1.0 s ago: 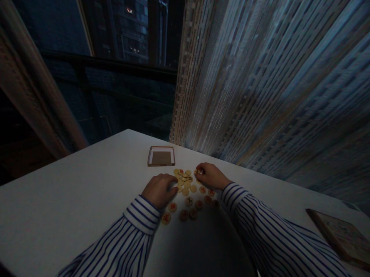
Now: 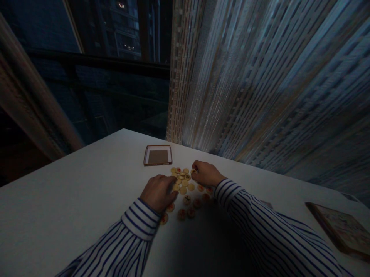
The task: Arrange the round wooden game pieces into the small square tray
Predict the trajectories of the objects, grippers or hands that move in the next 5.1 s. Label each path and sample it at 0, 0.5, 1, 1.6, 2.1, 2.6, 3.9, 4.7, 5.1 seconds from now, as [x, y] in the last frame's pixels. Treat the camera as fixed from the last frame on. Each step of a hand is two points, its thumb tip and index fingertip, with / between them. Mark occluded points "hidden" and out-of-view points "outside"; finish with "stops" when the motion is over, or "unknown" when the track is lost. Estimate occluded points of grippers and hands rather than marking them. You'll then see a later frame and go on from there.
round wooden piece with black character: [176, 187] [176, 187] [176, 186] [176, 178] [175, 175] [174, 175] [179, 173] [180, 178] [184, 180]
left hand: [175, 191]/[176, 180] [176, 191]/[178, 181] [176, 191]/[179, 183] [176, 181]/[178, 169] [175, 179]/[178, 167] [174, 179]/[176, 171] [177, 175]/[179, 168] [179, 176]/[178, 175] [183, 180]/[180, 180]
right hand: [193, 174]/[193, 169] [194, 171]/[194, 164] [193, 171]/[193, 163] [195, 171]/[195, 163] [194, 171]/[195, 164] [194, 172]/[195, 165] [185, 176]/[182, 170] [179, 185]/[177, 176] [182, 181]/[182, 180]

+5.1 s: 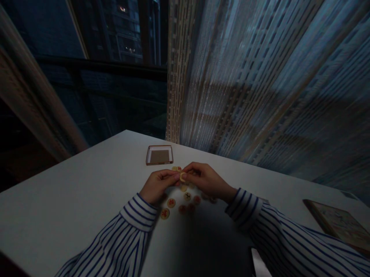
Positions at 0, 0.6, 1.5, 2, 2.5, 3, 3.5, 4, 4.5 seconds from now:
round wooden piece with black character: [183, 177] [188, 180] [214, 208] [233, 221] [252, 205] [263, 200] [252, 206] [249, 213] [247, 214]
left hand: [182, 176]/[180, 177] [188, 183]/[186, 179] [215, 213]/[212, 206] [236, 228]/[230, 218] [238, 219]/[233, 210] [241, 213]/[241, 205] [240, 215]/[242, 210] stops
right hand: [182, 177]/[182, 176] [192, 178]/[184, 177] [220, 222]/[215, 209] [241, 236]/[232, 222] [260, 218]/[253, 203] [271, 209]/[262, 196] [261, 214]/[254, 208] [257, 218]/[254, 216] [255, 218]/[252, 220]

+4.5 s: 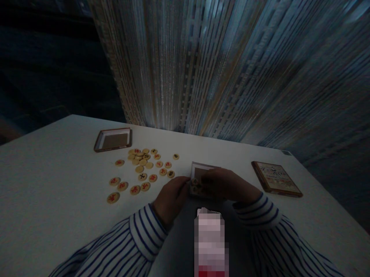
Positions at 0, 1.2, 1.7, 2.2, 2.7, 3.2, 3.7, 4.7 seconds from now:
left hand: [188, 184]/[193, 180] [188, 185]/[192, 181] [190, 188]/[192, 180] [191, 193]/[194, 182] [189, 189]/[191, 186] [177, 191]/[181, 187] [133, 171]/[139, 166] [135, 170]/[141, 170]
right hand: [205, 183]/[204, 185] [206, 183]/[205, 185] [213, 159]/[207, 155] [217, 168]/[215, 172] [216, 161]/[212, 159] [208, 166]/[202, 163] [196, 169]/[191, 164] [166, 169]/[162, 166]

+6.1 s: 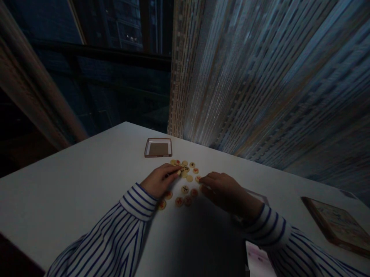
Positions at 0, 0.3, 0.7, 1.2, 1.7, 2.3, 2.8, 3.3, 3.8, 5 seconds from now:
round wooden piece with black character: [179, 173] [179, 170] [179, 169] [183, 172] [186, 176] [190, 179] [195, 185] [204, 193] [208, 197] [221, 204]
left hand: [178, 174]/[183, 168] [177, 171]/[182, 165] [178, 168]/[181, 165] [180, 171]/[185, 167] [184, 175]/[187, 171] [189, 183]/[189, 177] [194, 189]/[194, 181] [204, 197]/[203, 190] [207, 200]/[205, 192] [222, 210]/[216, 199]
right hand: [204, 188]/[200, 184] [204, 188]/[200, 185] [204, 188]/[199, 185] [195, 182]/[192, 179] [188, 182]/[185, 174] [190, 186]/[191, 179] [194, 187]/[198, 186] [208, 193]/[207, 196] [214, 194]/[209, 198] [230, 207]/[220, 200]

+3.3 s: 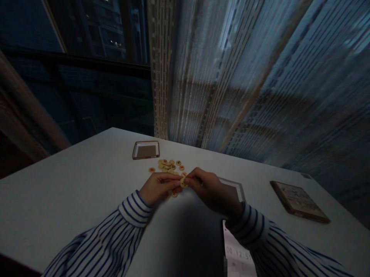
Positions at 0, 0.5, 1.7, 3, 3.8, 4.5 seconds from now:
round wooden piece with black character: [184, 182] [187, 184] [197, 188] [211, 188] [222, 186] [229, 182]
left hand: [183, 184]/[184, 180] [186, 186]/[185, 181] [198, 192]/[195, 185] [213, 189]/[209, 186] [222, 187]/[220, 184] [215, 191]/[215, 187]
right hand: [187, 180]/[187, 183] [191, 181]/[188, 185] [204, 189]/[197, 186] [214, 195]/[209, 185] [223, 191]/[218, 183] [231, 187]/[226, 180]

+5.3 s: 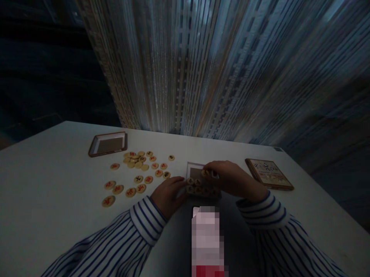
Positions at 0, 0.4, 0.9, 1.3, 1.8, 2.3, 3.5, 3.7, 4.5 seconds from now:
round wooden piece with black character: [205, 173] [207, 176] [206, 180] [204, 181] [204, 182] [205, 182] [205, 182] [205, 182] hidden
left hand: [185, 193]/[188, 183] [184, 194]/[188, 184] [185, 193]/[190, 190] stops
right hand: [207, 176]/[204, 173] [206, 179]/[205, 178] [207, 181]/[206, 182] [207, 183]/[206, 184] [207, 182]/[206, 185] [210, 183]/[208, 186] [210, 183]/[207, 184] [210, 184]/[206, 185] [206, 184]/[202, 184]

